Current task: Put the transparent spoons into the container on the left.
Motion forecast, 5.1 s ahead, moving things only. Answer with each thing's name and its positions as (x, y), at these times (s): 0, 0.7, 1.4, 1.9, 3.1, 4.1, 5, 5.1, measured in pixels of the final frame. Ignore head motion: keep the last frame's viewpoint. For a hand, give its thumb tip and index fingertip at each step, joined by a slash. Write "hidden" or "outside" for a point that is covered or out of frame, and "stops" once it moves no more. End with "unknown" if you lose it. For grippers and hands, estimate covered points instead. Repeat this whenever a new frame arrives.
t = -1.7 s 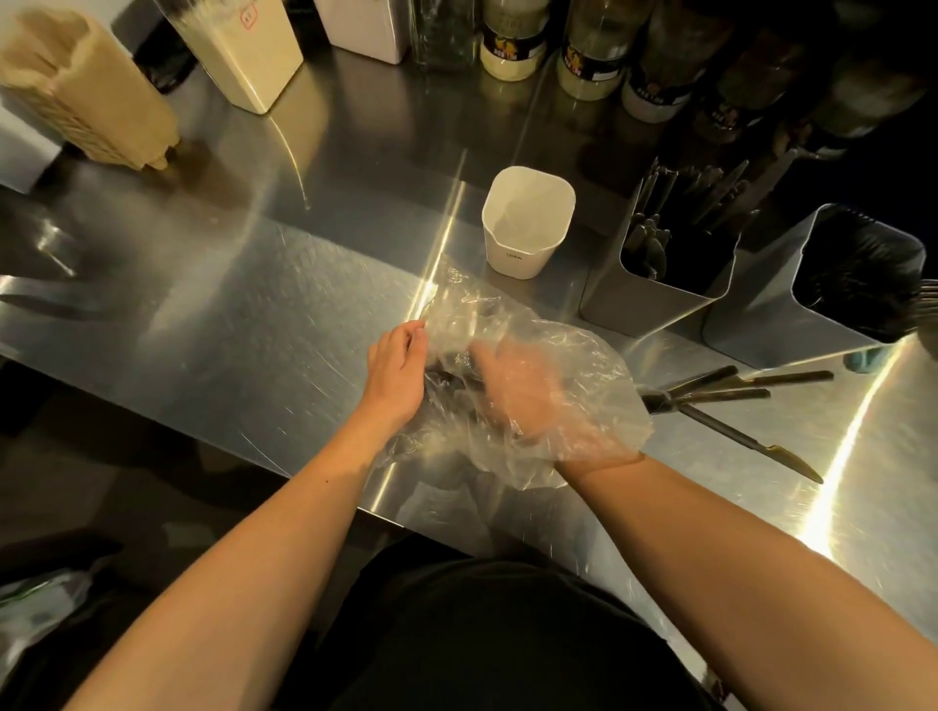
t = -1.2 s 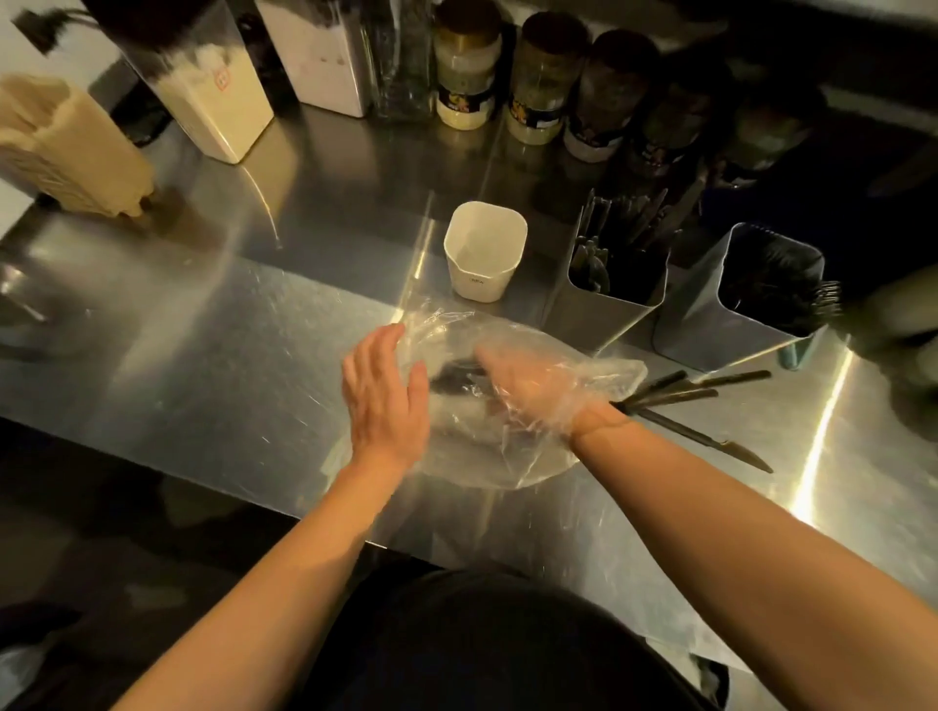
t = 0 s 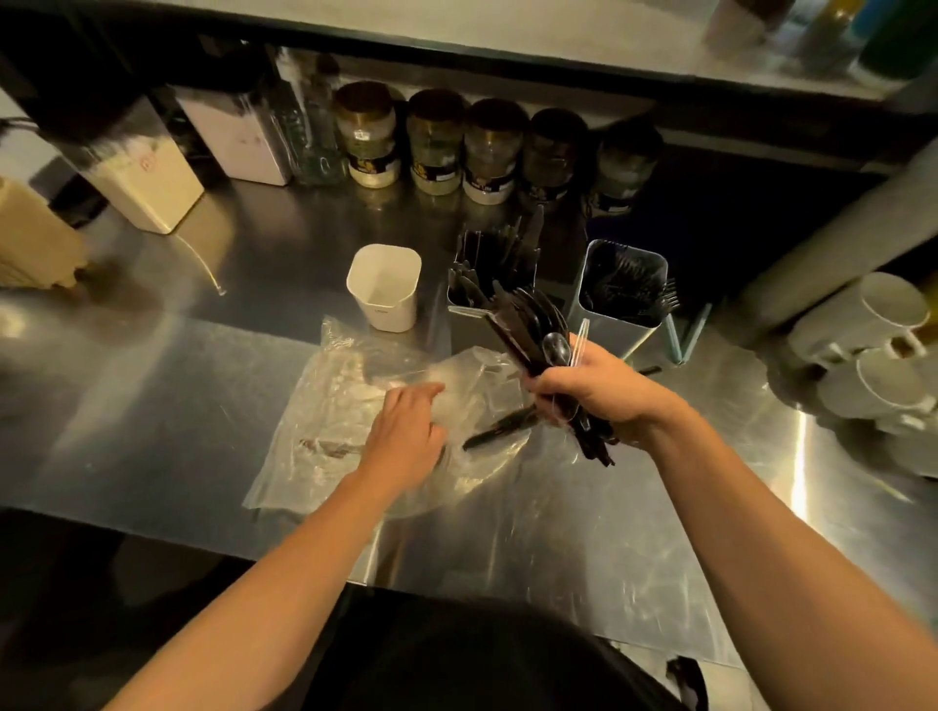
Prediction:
large bunch of mixed plastic cutlery: (554, 367) (508, 350) (425, 351) (432, 320) (403, 298) (408, 308) (404, 322) (406, 319)
transparent plastic spoon: hidden (439, 328) (326, 301) (362, 221) hidden hidden hidden hidden
few transparent plastic spoons: hidden hidden hidden hidden hidden (376, 254) (375, 312) (376, 308)
left hand: (431, 421)/(442, 381) (402, 304)/(458, 303) (289, 261)/(316, 254) (371, 210)/(378, 221) (420, 276)/(413, 273) (366, 227)/(366, 234) (370, 279)/(359, 289) (366, 275)/(362, 283)
right hand: (529, 390)/(532, 375) (477, 358)/(472, 351) (390, 366)/(403, 354) (401, 327)/(407, 319) (403, 281)/(410, 288) (363, 300)/(395, 272) (366, 315)/(382, 325) (365, 311)/(382, 323)

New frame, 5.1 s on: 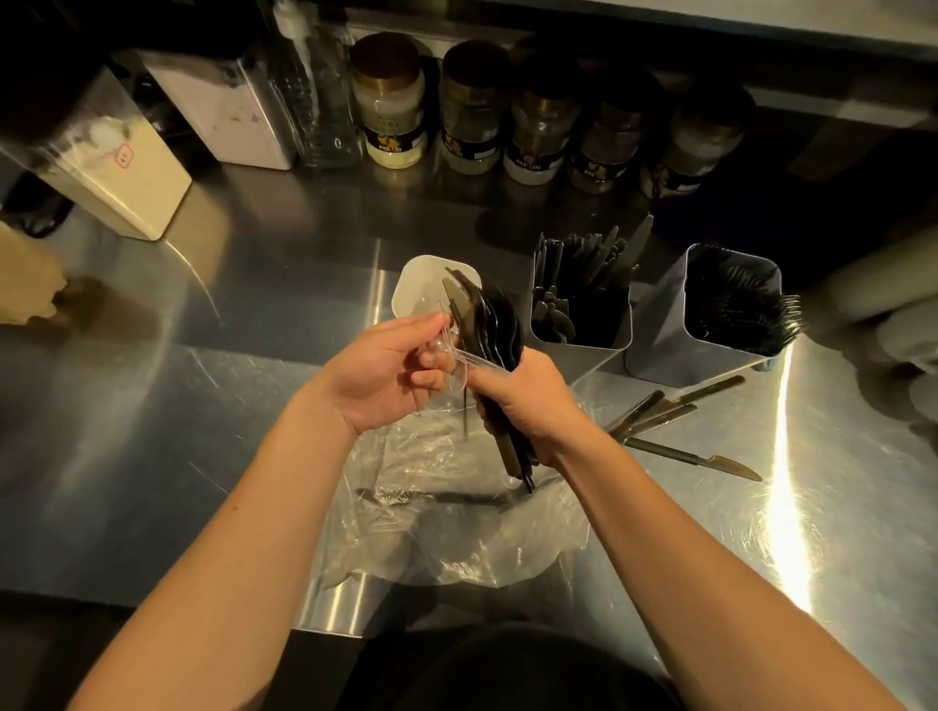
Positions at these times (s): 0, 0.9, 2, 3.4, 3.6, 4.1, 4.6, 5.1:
large bunch of mixed plastic cutlery: (498, 374) (521, 368) (712, 439) (832, 405) (853, 408) (832, 402) (829, 410) (835, 421)
few black plastic forks: hidden hidden (675, 285) (747, 295) hidden hidden hidden hidden
few black plastic forks and knife: hidden hidden hidden hidden hidden (836, 297) (810, 284) (773, 289)
left hand: (448, 322)/(443, 332) (474, 257)/(471, 280) (662, 206)/(663, 232) (747, 281)/(752, 257) (818, 259)/(815, 253) (862, 261)/(893, 263) (810, 217)/(845, 205) (758, 223)/(779, 205)
right hand: (447, 366)/(468, 379) (481, 356)/(483, 375) (676, 426)/(688, 438) (802, 375)/(797, 389) (817, 369)/(829, 395) (774, 397)/(796, 413) (807, 370)/(777, 396) (788, 376)/(788, 405)

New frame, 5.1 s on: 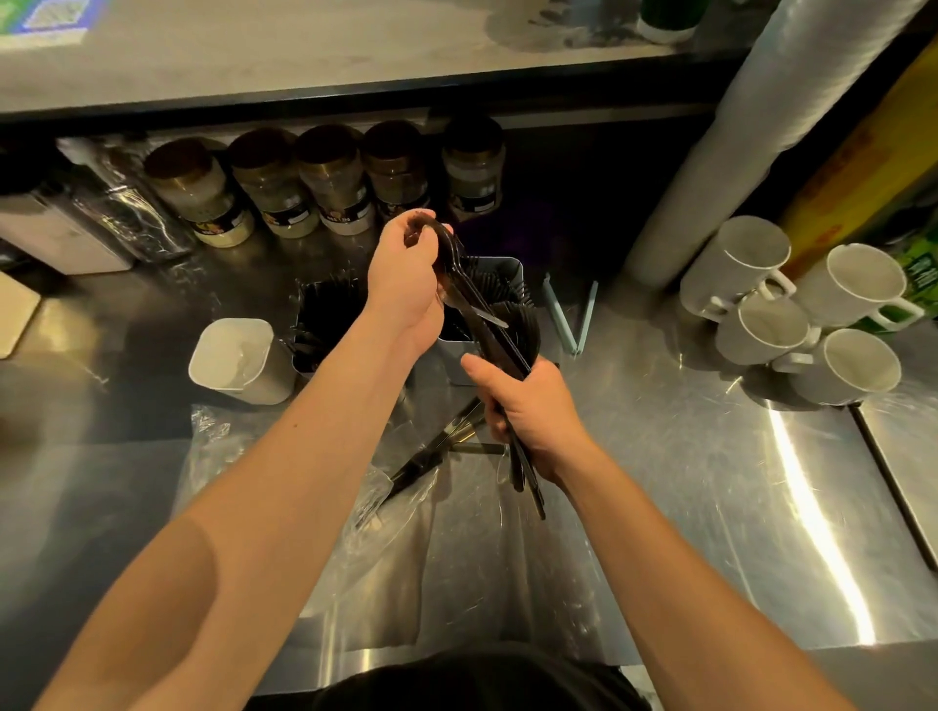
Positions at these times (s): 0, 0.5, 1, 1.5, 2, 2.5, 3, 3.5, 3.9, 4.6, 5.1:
large bunch of mixed plastic cutlery: (519, 388) (522, 402) (532, 391) (521, 387) (375, 424) (251, 423) (257, 412) (326, 405) (515, 394) (552, 373) (499, 384)
few black plastic forks and knife: (466, 286) (442, 240) (481, 277) (439, 268) (321, 375) (162, 436) (140, 426) (245, 311) (420, 253) hidden hidden
transparent plastic spoon: hidden hidden hidden hidden (330, 363) (192, 372) (185, 362) hidden hidden hidden hidden
black plastic knives: hidden hidden hidden hidden hidden hidden hidden hidden hidden (550, 380) (499, 403)
left hand: (425, 235)/(437, 218) (373, 183)/(381, 164) (469, 239)/(486, 233) (428, 232)/(443, 210) (275, 268)/(295, 248) (147, 322)/(175, 312) (182, 317)/(187, 316) (201, 255)/(231, 221) (377, 189)/(395, 156) (508, 274)/(518, 280) (487, 313)/(482, 310)
right hand: (465, 358)/(482, 383) (480, 380)/(497, 394) (490, 366)/(499, 378) (478, 356)/(487, 362) (324, 393)/(336, 406) (203, 403)/(216, 422) (215, 392)/(220, 400) (286, 383)/(290, 392) (483, 364)/(477, 370) (520, 318)/(497, 341) (449, 338)/(456, 367)

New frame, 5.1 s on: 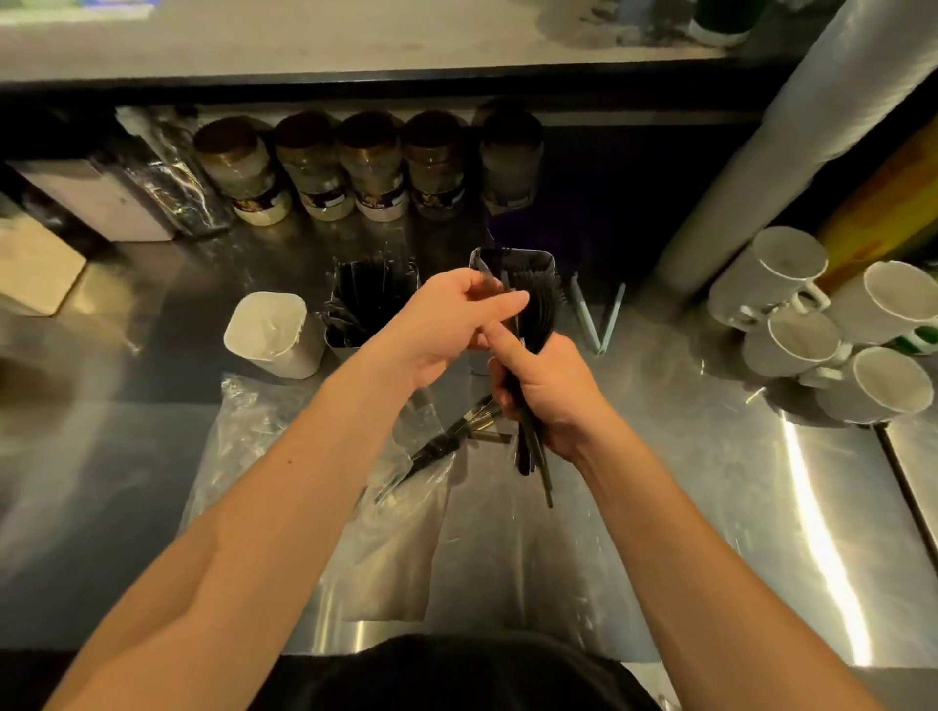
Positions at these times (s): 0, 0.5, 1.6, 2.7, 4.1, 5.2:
large bunch of mixed plastic cutlery: (529, 369) (485, 366) (451, 359) (436, 362) (501, 234) hidden
black plastic knives: (528, 388) (423, 333) (321, 259) hidden hidden hidden
transparent plastic spoon: hidden hidden hidden (423, 319) (524, 373) (550, 389)
transparent plastic spoon: hidden hidden hidden hidden (553, 451) (568, 419)
left hand: (522, 300)/(516, 298) (395, 271)/(404, 258) (314, 232)/(318, 210) (388, 242)/(393, 272) (489, 164)/(485, 145) (512, 304)/(521, 277)
right hand: (485, 320)/(489, 349) (451, 327)/(448, 363) (425, 329)/(422, 348) (400, 327)/(394, 334) (517, 375)/(502, 375) (552, 319)/(528, 316)

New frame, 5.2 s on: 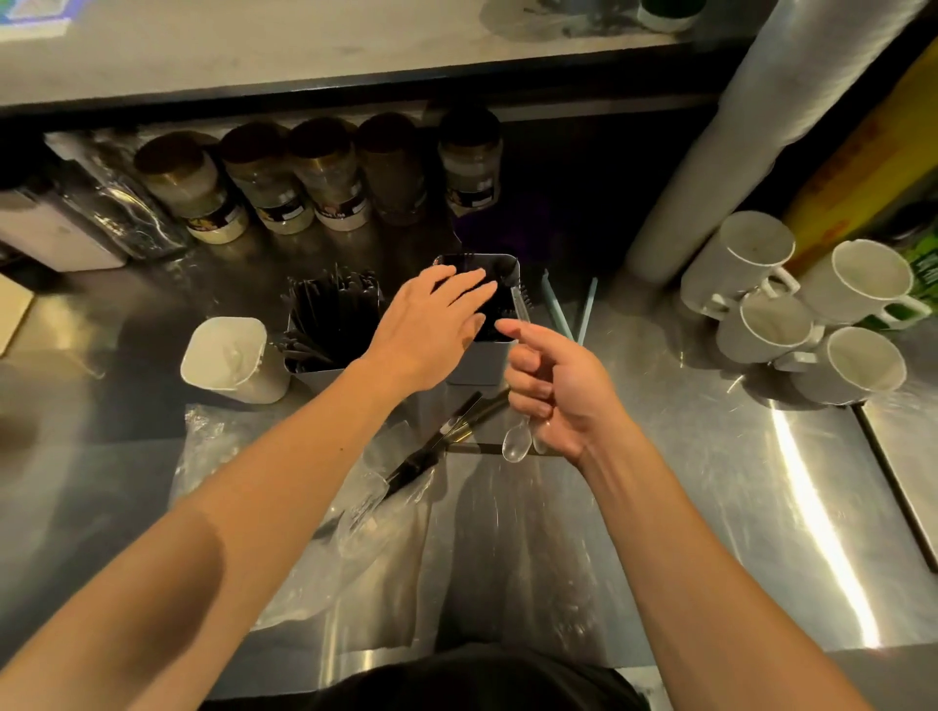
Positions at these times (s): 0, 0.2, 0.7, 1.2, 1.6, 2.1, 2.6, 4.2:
clear plastic bag: (308, 520) (308, 520) (308, 520) (308, 520) (308, 520) (277, 512) (277, 515) (351, 496)
transparent plastic spoon: (519, 403) (509, 403) (234, 359) (191, 344) hidden hidden hidden hidden
transparent plastic spoon: (539, 432) (531, 430) (366, 458) (173, 332) hidden hidden hidden hidden
left hand: (476, 314)/(485, 284) (474, 278)/(482, 271) (175, 312)/(206, 305) (160, 331)/(175, 318) (173, 333)/(197, 325) (373, 512)/(350, 484) (342, 509)/(331, 517) (196, 452)/(206, 454)
right hand: (515, 330)/(492, 328) (510, 332)/(478, 322) (335, 356)/(296, 382) (176, 280)/(140, 273) (192, 312)/(168, 303) (342, 461)/(303, 456) (367, 497)/(360, 500) (218, 496)/(243, 469)

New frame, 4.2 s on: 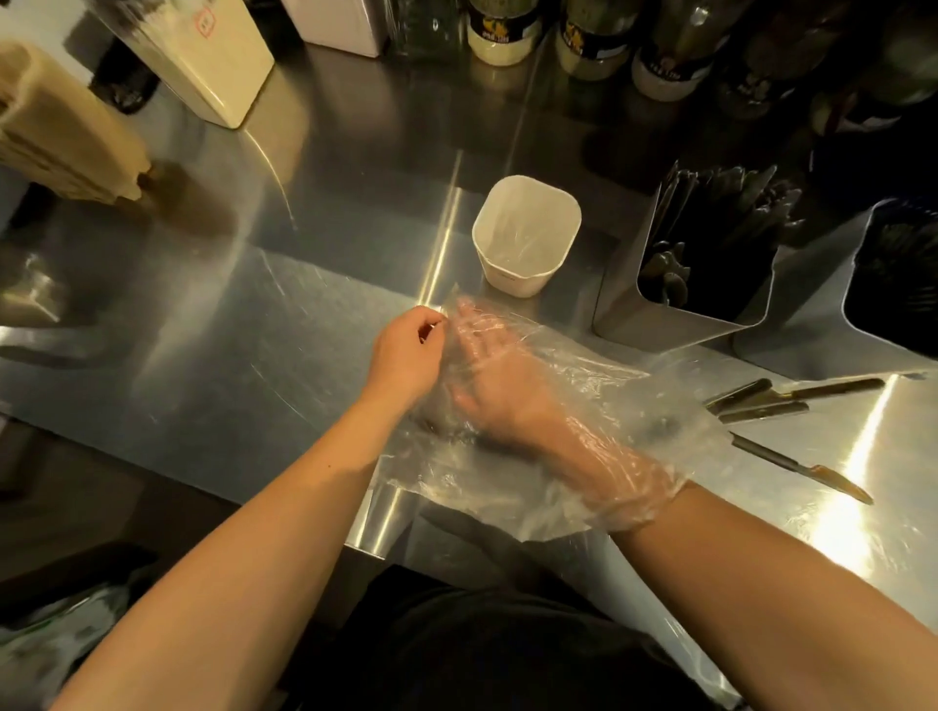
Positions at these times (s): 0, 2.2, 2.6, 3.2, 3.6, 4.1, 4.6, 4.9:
clear plastic bag: (542, 418) (511, 398) (507, 403) (511, 392) (496, 386) (509, 409) stops
small bunch of black plastic cutlery: (762, 410) (762, 410) (762, 410) (762, 410) (762, 410) (709, 430) (704, 432) (700, 431)
black plastic knife with clear spoon: (447, 428) hidden (487, 401) (529, 399) (594, 405) (714, 426) hidden hidden
left hand: (438, 325)/(446, 330) (430, 391)/(419, 379) (424, 384)/(414, 375) (424, 383)/(406, 371) (408, 371)/(403, 346) (624, 425)/(598, 374) (609, 423)/(580, 377) (605, 423)/(575, 376)

